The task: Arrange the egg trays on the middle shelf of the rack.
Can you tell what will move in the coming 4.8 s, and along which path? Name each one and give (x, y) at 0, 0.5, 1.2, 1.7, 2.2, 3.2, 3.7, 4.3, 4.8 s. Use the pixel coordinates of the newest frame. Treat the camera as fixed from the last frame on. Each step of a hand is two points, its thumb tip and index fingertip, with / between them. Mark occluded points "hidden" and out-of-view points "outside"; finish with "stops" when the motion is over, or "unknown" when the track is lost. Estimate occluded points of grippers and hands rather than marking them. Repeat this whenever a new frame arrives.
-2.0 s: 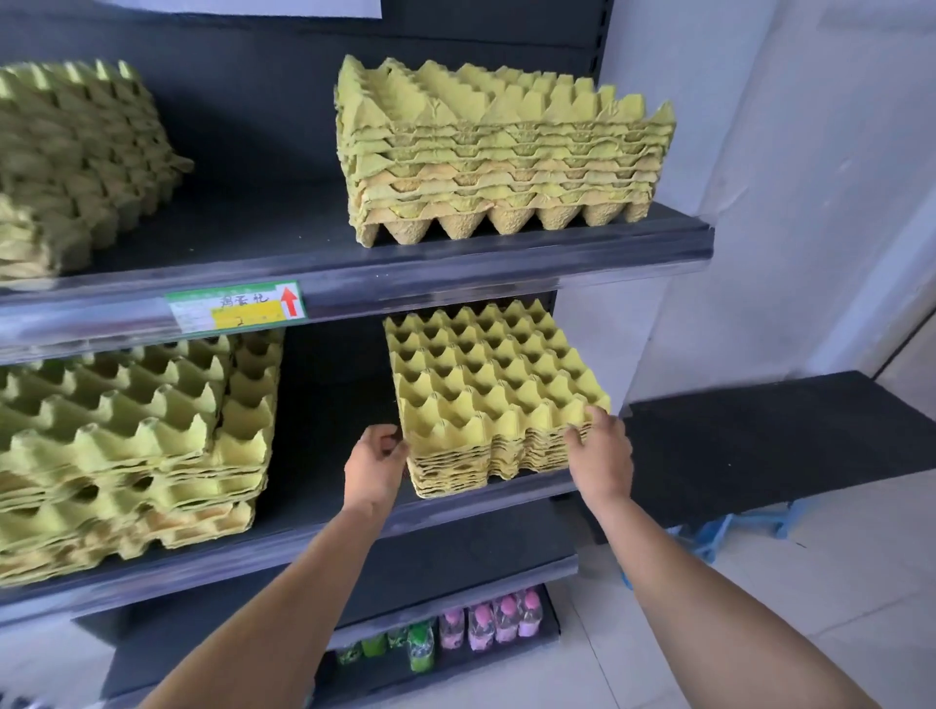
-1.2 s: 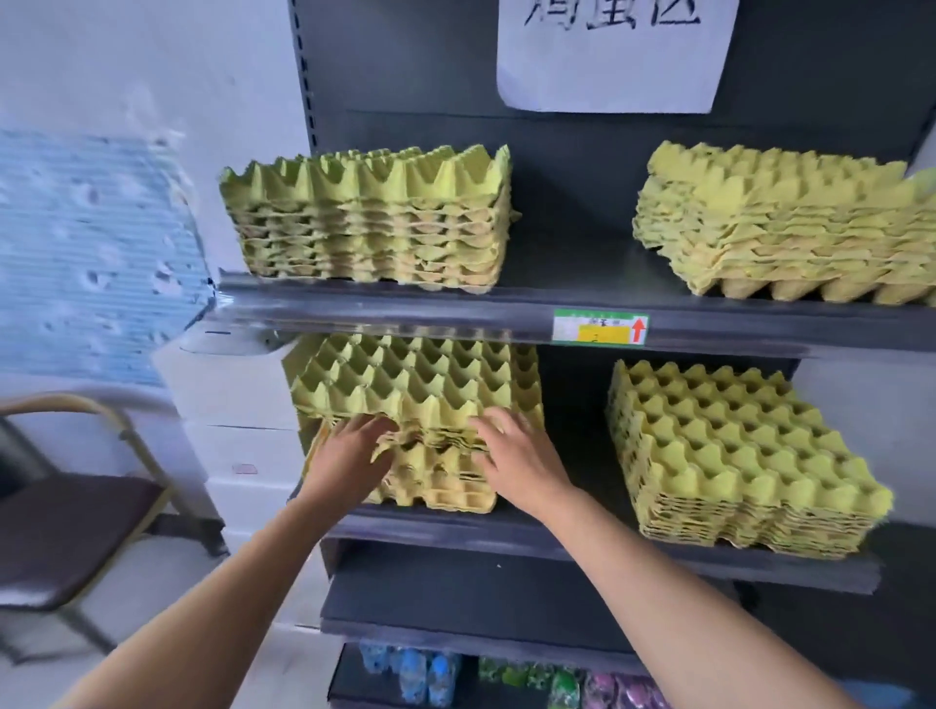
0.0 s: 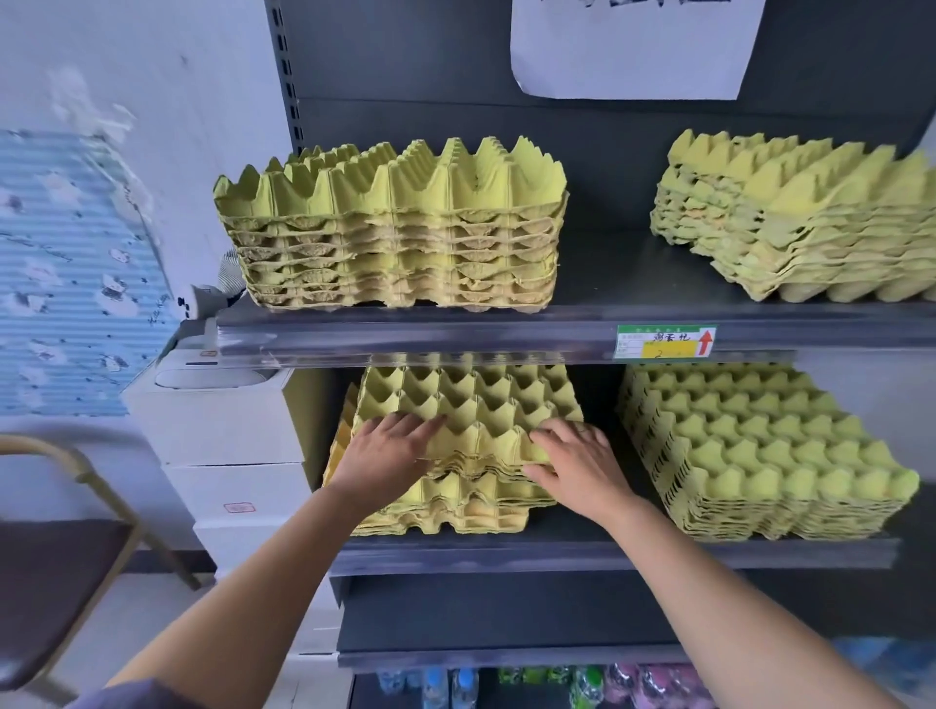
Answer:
stack of yellow egg trays: (462, 427) (470, 430) (451, 431) (458, 438) (449, 433) (411, 430) (411, 440) (426, 436) (441, 433)
left hand: (432, 453)/(444, 404) (379, 416)/(350, 396) (358, 450)/(363, 449) (375, 462)/(377, 472) (352, 458)/(359, 460) (310, 446)/(316, 452) (319, 465)/(319, 473) (328, 452)/(332, 463) (349, 440)/(344, 456)
right hand: (523, 462)/(528, 432) (572, 427)/(583, 425) (554, 434)/(556, 416) (552, 456)/(551, 451) (548, 452)/(538, 448) (506, 438)/(502, 439) (504, 449)/(500, 450) (522, 453)/(516, 448) (526, 436)/(542, 450)

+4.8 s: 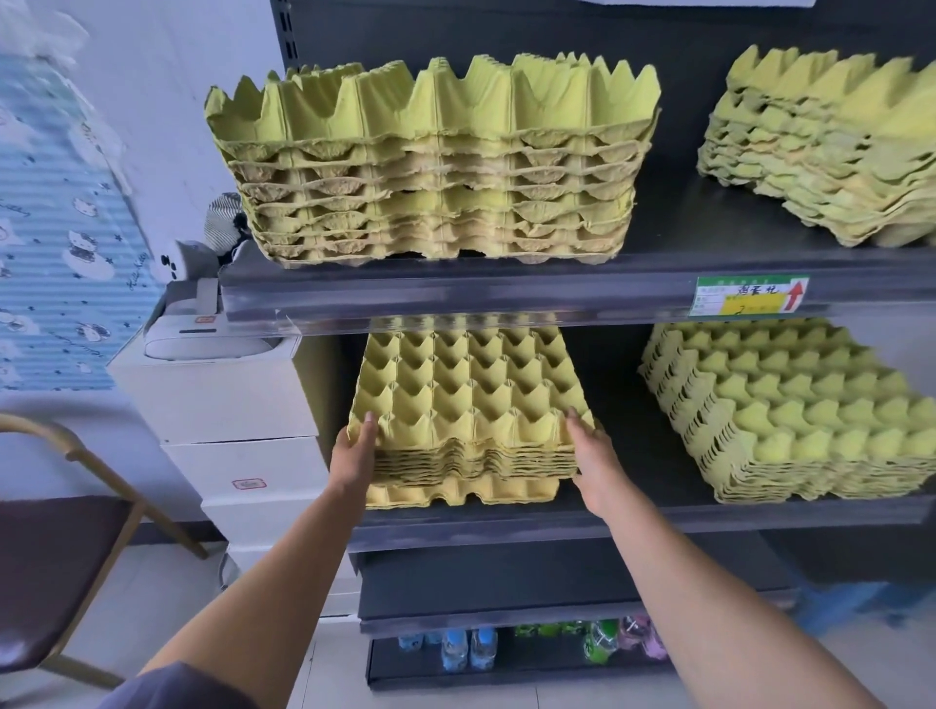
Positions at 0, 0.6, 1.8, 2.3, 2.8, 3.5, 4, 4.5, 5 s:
stack of yellow egg trays: (468, 401) (465, 402) (489, 406) (488, 408) (496, 409) (519, 414) (505, 413) (499, 408) (493, 409)
left hand: (371, 411)/(364, 428) (368, 422)/(376, 434) (387, 414)/(410, 437) (397, 429)/(402, 444) (414, 415)/(398, 412) (484, 438)/(444, 451) (451, 448)/(423, 456) (397, 409)/(356, 411) (401, 416)/(388, 424)
right hand: (565, 403)/(576, 415) (560, 409)/(554, 408) (578, 444)/(605, 467) (477, 407)/(504, 461) (497, 423)/(500, 447) (586, 396)/(589, 406) (574, 388)/(571, 406) (579, 410)/(584, 421) (572, 461)/(572, 456)

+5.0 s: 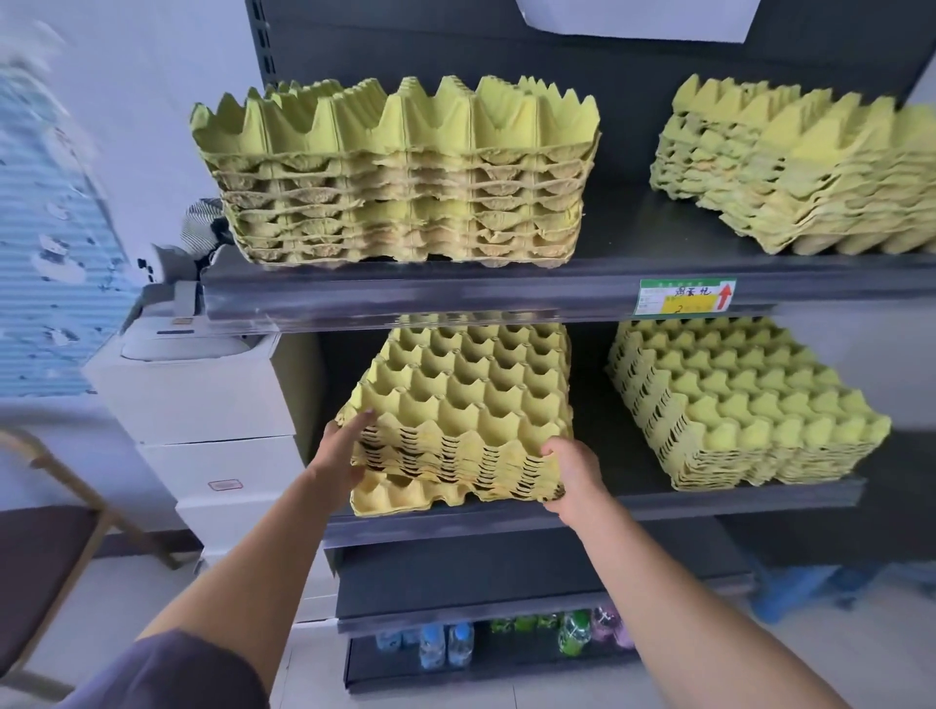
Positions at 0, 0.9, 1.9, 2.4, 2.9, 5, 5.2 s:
stack of yellow egg trays: (464, 405) (446, 394) (455, 401) (459, 403) (462, 409) (435, 398) (430, 401)
left hand: (376, 413)/(364, 422) (364, 409)/(341, 423) (376, 422)/(345, 435) (360, 408)/(350, 412) (454, 431)/(398, 456) (343, 420)/(346, 417) (341, 422)/(342, 420)
right hand: (537, 452)/(538, 448) (530, 411)/(531, 410) (542, 417)/(546, 422) (534, 449)/(541, 430) (565, 412)/(557, 426) (486, 422)/(471, 447) (453, 412)/(491, 457)

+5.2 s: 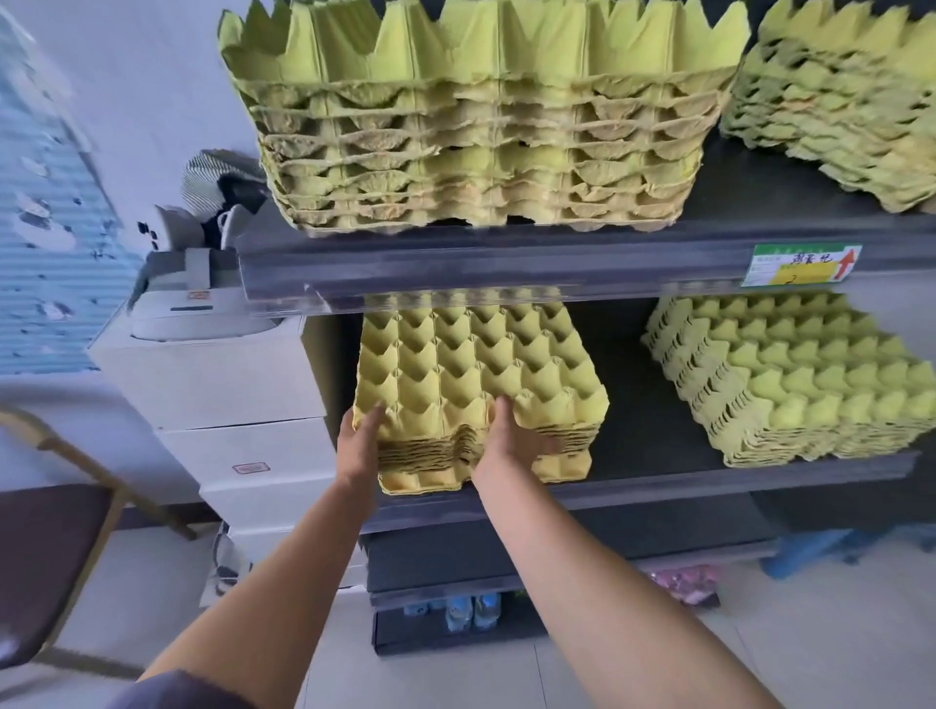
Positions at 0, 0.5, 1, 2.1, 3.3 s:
left hand: (381, 405)/(380, 402) (389, 401)/(379, 407) (390, 403)/(396, 421) (397, 417)/(376, 424) (487, 439)/(481, 404)
right hand: (503, 392)/(540, 438) (593, 432)/(606, 433) (604, 392)/(583, 395) (619, 403)/(597, 409) (558, 431)/(559, 408)

